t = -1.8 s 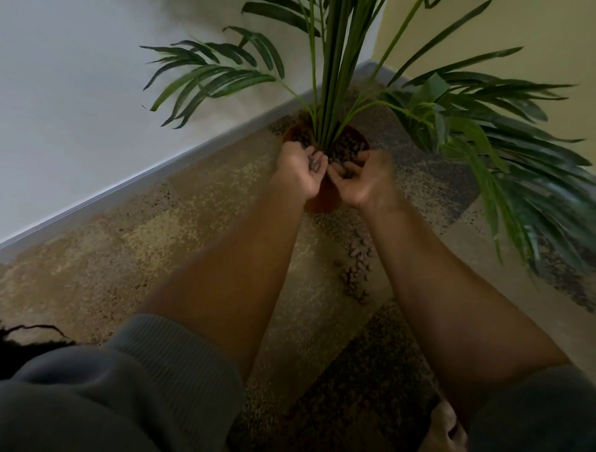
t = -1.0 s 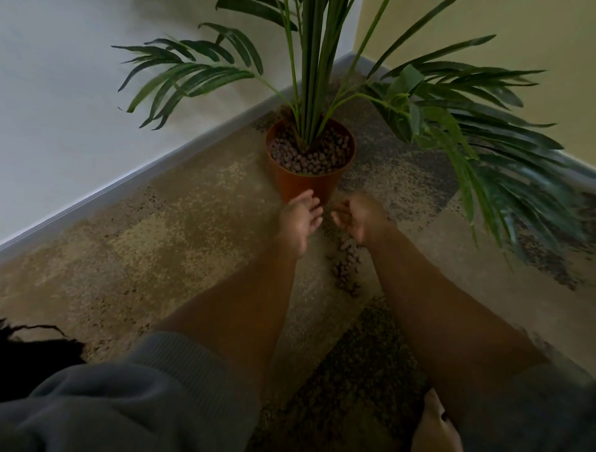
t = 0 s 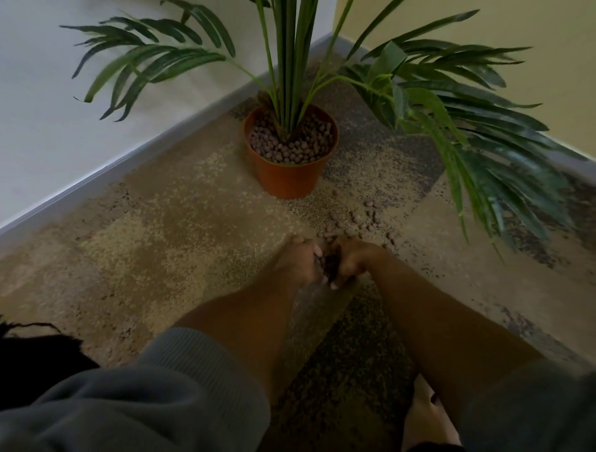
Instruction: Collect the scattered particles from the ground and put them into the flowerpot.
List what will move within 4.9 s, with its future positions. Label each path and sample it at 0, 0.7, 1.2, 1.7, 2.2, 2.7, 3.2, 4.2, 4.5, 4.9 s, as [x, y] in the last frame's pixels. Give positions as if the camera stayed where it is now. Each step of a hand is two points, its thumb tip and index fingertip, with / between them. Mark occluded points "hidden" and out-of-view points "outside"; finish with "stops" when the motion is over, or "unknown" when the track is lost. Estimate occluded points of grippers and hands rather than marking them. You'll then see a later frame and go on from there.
handful of brown clay pebbles: [329, 264] [323, 263] [324, 254] [307, 185] [296, 149] hidden hidden hidden hidden hidden
handful of brown clay pebbles: hidden hidden hidden [317, 261] [317, 261] [317, 261] [307, 250] [308, 257] [310, 258] [325, 257]
left hand: [323, 282]/[320, 257] [311, 263]/[308, 260] [285, 241]/[295, 240] [249, 177]/[261, 166] [253, 131]/[269, 137] [275, 208]/[280, 205] [307, 251]/[309, 244] [296, 260]/[298, 258] [301, 266]/[303, 263] [292, 255]/[297, 255]
right hand: [331, 287]/[334, 246] [323, 261]/[318, 259] [322, 243]/[319, 243] [312, 173]/[301, 170] [317, 143]/[302, 140] [308, 204]/[304, 202] [309, 252]/[309, 244] [315, 253]/[313, 251] [314, 252]/[311, 246] [317, 251]/[317, 247]

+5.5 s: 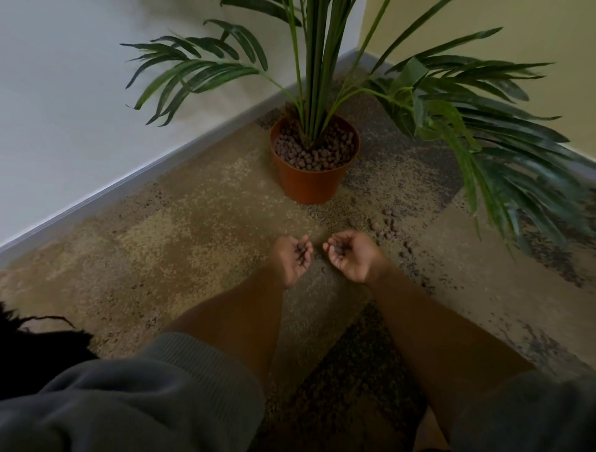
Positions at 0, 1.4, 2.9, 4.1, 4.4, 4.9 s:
handful of brown clay pebbles: [339, 249] [323, 152] hidden hidden hidden hidden
handful of brown clay pebbles: [349, 240] [349, 240] [341, 240] [339, 177] [321, 154] hidden
left hand: [297, 247]/[309, 241] [268, 182]/[276, 170] [332, 284]/[330, 273] [269, 163]/[285, 153] [276, 127]/[292, 122] [271, 177]/[278, 176]
right hand: [335, 238]/[333, 238] [337, 144]/[333, 148] [338, 246]/[340, 241] [339, 164]/[330, 158] [332, 127]/[339, 142] [369, 180]/[367, 174]

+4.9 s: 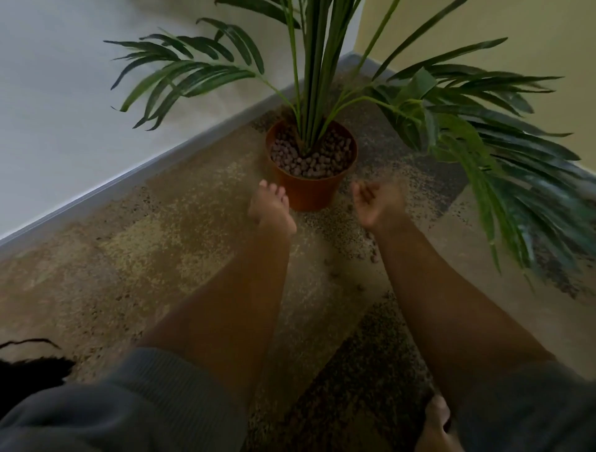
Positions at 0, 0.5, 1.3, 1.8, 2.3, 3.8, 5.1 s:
handful of brown clay pebbles: hidden hidden [354, 243] [367, 245] [355, 264] [318, 158] hidden
left hand: [266, 185]/[273, 183] [345, 266]/[340, 248] [346, 264]/[347, 264] [365, 298]/[366, 291] [360, 280]/[363, 279] [283, 140]/[292, 140] [355, 274]/[355, 240]
right hand: [367, 189]/[365, 182] [348, 209]/[342, 220] [356, 220]/[366, 213] [368, 238]/[366, 237] [355, 249]/[352, 246] [333, 152]/[326, 144] [391, 258]/[405, 243]

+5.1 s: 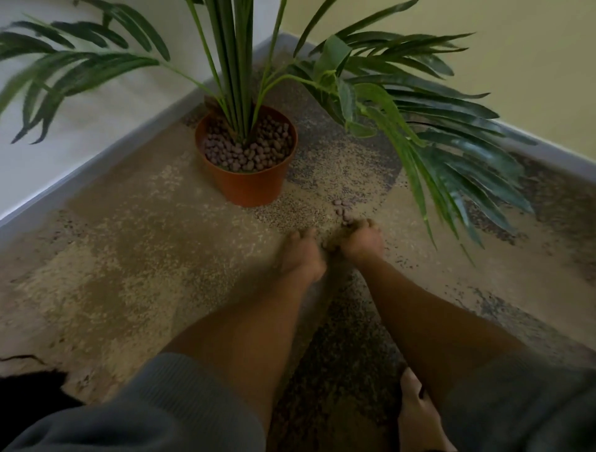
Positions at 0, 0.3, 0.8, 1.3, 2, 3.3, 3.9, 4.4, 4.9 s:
handful of brown clay pebbles: [333, 244] [330, 245] [343, 247] [335, 248] [328, 253] [316, 251] [293, 219] [258, 153] hidden
left hand: [317, 262]/[311, 228] [325, 260]/[327, 235] [334, 260]/[335, 250] [327, 256]/[331, 247] [324, 258]/[327, 243] [312, 247]/[316, 246] [241, 226]/[251, 212] [209, 141]/[222, 130] [221, 152]/[232, 144]
right hand: [349, 240]/[360, 222] [339, 233]/[345, 228] [372, 259]/[389, 257] [338, 247]/[339, 238] [333, 245]/[343, 234] [320, 248]/[319, 243] [297, 206]/[283, 204] [272, 139]/[259, 136] [281, 160]/[269, 152]

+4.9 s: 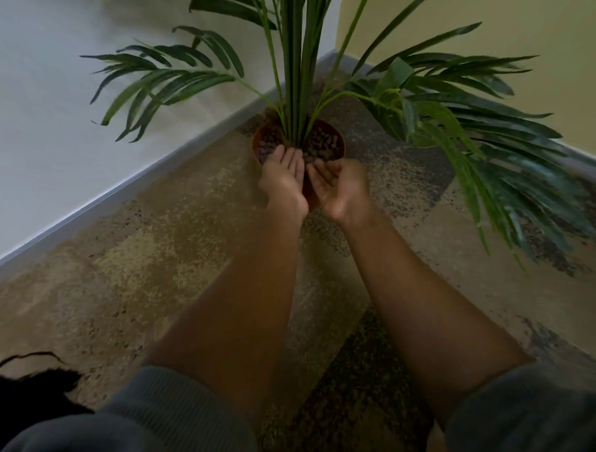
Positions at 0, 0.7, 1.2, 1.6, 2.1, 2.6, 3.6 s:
handful of brown clay pebbles: [381, 222] [381, 222] [380, 220] [375, 225] [361, 234] [366, 238] [307, 156]
left hand: [276, 158]/[286, 152] [357, 214]/[359, 205] [372, 224]/[378, 201] [369, 226]/[372, 219] [351, 231]/[354, 228] [324, 225]/[338, 222] [265, 144]/[289, 137]
right hand: [330, 169]/[319, 161] [376, 216]/[379, 219] unknown

